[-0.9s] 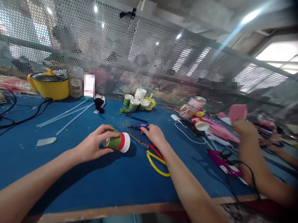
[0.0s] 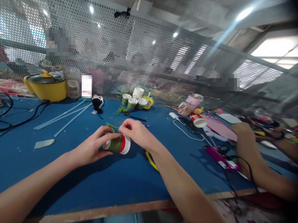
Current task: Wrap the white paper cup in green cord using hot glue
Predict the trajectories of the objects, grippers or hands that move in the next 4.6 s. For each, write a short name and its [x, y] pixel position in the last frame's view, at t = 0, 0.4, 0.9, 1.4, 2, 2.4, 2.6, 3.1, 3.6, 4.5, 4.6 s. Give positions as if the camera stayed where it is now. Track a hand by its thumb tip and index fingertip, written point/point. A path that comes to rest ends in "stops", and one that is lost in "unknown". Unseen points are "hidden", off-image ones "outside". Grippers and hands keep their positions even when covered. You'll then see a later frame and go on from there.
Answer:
paper cup wrapped in green cord: [117, 144] [118, 146] [119, 150] [119, 149] [121, 150] [121, 150] [122, 149] [122, 150] [122, 149] [117, 144] [118, 147]
left hand: [111, 149]/[120, 136] [114, 151]/[116, 135] [115, 156]/[118, 139] [114, 156]/[117, 139] [114, 159]/[120, 141] [114, 157]/[120, 141] [114, 157]/[121, 142] [114, 157]/[121, 144] [112, 153]/[122, 148] [114, 150]/[116, 136] [113, 154]/[118, 140]
right hand: [120, 129]/[121, 131] [127, 126]/[125, 124] [124, 129]/[123, 126] [125, 126]/[125, 124] [122, 130]/[121, 129] [121, 133]/[120, 131] [121, 133]/[120, 132] [120, 134]/[119, 133] [119, 135]/[119, 131] [120, 132]/[120, 135] [117, 134]/[118, 138]

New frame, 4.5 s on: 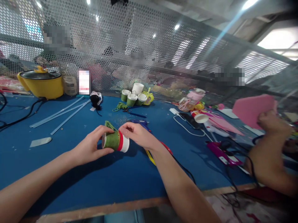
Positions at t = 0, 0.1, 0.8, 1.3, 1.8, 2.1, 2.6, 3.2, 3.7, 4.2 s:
paper cup wrapped in green cord: [116, 141] [117, 145] [119, 152] [117, 147] [115, 142] [115, 139] [113, 141] [113, 140] stops
blue hot glue gun: [143, 125] [143, 125] [143, 125] [142, 124] [142, 123] [143, 122] [139, 131] [140, 131] [140, 133] [140, 138]
left hand: [113, 148]/[114, 133] [112, 151]/[117, 138] [114, 158]/[121, 139] [113, 154]/[119, 138] [111, 147]/[116, 133] [109, 145]/[115, 132] [110, 147]/[114, 133] [111, 145]/[114, 133] stops
right hand: [119, 129]/[118, 132] [116, 131]/[117, 135] [114, 125]/[118, 127] [130, 117]/[129, 123] [143, 129]/[142, 125] [139, 128]/[141, 131] [134, 138]/[141, 145] [135, 139]/[144, 149] [136, 140]/[138, 147] [137, 144]/[143, 152]

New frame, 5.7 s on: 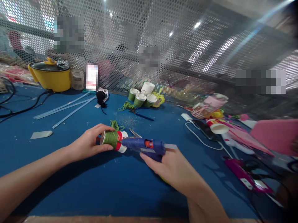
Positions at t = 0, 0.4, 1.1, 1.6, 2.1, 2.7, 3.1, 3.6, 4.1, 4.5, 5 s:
paper cup wrapped in green cord: [115, 141] [115, 142] [115, 145] [115, 145] [114, 141] [114, 141] [116, 144] [117, 144] [114, 138] [115, 140] [119, 151]
blue hot glue gun: [147, 146] [147, 144] [148, 142] [148, 142] [148, 146] [148, 146] [149, 142] [146, 138] [152, 121] [144, 124] [153, 131]
left hand: [113, 146]/[115, 132] [112, 148]/[116, 133] [111, 151]/[117, 138] [112, 151]/[116, 136] [113, 148]/[115, 134] [113, 147]/[114, 132] [113, 150]/[117, 136] [112, 151]/[118, 137] [111, 144]/[114, 130] [111, 146]/[117, 133] [111, 157]/[122, 145]
right hand: [143, 151]/[145, 158] [144, 149]/[144, 155] [143, 148]/[148, 159] [142, 148]/[144, 157] [142, 152]/[147, 162] [143, 151]/[145, 159] [143, 147]/[145, 154] [140, 144]/[152, 159] [149, 123]/[150, 130] [143, 123]/[144, 128] [116, 127]/[116, 134]

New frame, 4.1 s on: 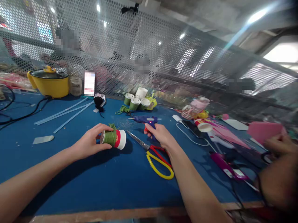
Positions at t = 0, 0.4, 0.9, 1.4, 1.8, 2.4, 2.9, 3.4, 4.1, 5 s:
paper cup wrapped in green cord: [114, 139] [115, 141] [119, 150] [119, 151] [119, 153] [121, 155] [122, 155] [122, 154] [117, 137] [121, 155]
blue hot glue gun: [146, 122] [140, 126] [147, 130] stops
left hand: [111, 145]/[113, 132] [111, 146]/[116, 134] [112, 156]/[121, 145] [116, 155]/[118, 140] [116, 158]/[118, 143] [116, 163]/[121, 145] [115, 163]/[123, 146] [114, 161]/[123, 149] [115, 143]/[112, 129] [114, 162]/[122, 146]
right hand: [144, 124]/[145, 131] [138, 125]/[140, 129] [115, 129]/[116, 135] [126, 124]/[128, 129] [126, 123]/[129, 128] [122, 128]/[125, 133] [120, 133]/[123, 138] [119, 135]/[123, 140] [121, 139]/[121, 128] [118, 140]/[121, 142]

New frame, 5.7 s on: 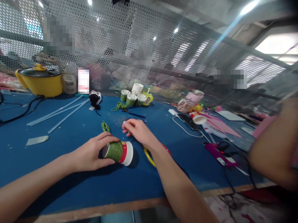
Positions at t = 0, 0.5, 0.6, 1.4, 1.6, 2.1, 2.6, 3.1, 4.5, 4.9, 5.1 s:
paper cup wrapped in green cord: [118, 152] [115, 146] [115, 145] [111, 140] stops
blue hot glue gun: [140, 124] [139, 123] [138, 123] [138, 130] [138, 130] [139, 132] [138, 132] [139, 134] [138, 133] [139, 136] [139, 138]
left hand: [113, 159]/[120, 141] [109, 153]/[115, 138] [110, 152]/[115, 138] [107, 146]/[110, 134] stops
right hand: [123, 122]/[123, 129] [140, 130]/[142, 129] [139, 129]/[140, 127] [132, 137]/[139, 145] [131, 138]/[141, 146] [132, 140]/[138, 147] [133, 139]/[148, 154] [134, 140]/[138, 148] [134, 140]/[135, 144] [135, 142]/[138, 148] [135, 144]/[139, 150]

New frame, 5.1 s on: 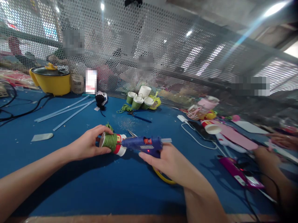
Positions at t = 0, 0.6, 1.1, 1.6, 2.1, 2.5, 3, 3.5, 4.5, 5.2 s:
paper cup wrapped in green cord: [114, 144] [114, 146] [115, 147] [114, 145] [114, 144] [113, 143] [114, 143] [114, 146] [120, 145] [120, 151]
blue hot glue gun: [145, 145] [143, 138] [143, 139] [144, 141] [145, 143] [144, 146] [145, 143] [142, 138] [140, 127] [140, 128]
green cord: [109, 126] [109, 126] [109, 126] [109, 126] [109, 126] [109, 126] [109, 126] [109, 126] hidden [102, 127]
left hand: [110, 149]/[113, 136] [108, 152]/[113, 139] [108, 152]/[114, 141] [109, 151]/[113, 138] [110, 150]/[112, 137] [110, 149]/[112, 136] [110, 149]/[112, 136] [109, 152]/[113, 139] [111, 151]/[120, 146] [110, 154]/[122, 151]
right hand: [140, 151]/[144, 157] [138, 145]/[151, 160] [138, 146]/[149, 158] [139, 148]/[146, 156] [140, 150]/[136, 150] [140, 152]/[142, 158] [139, 149]/[141, 154] [136, 145]/[147, 157] [140, 128]/[144, 135] [120, 141]/[122, 144]

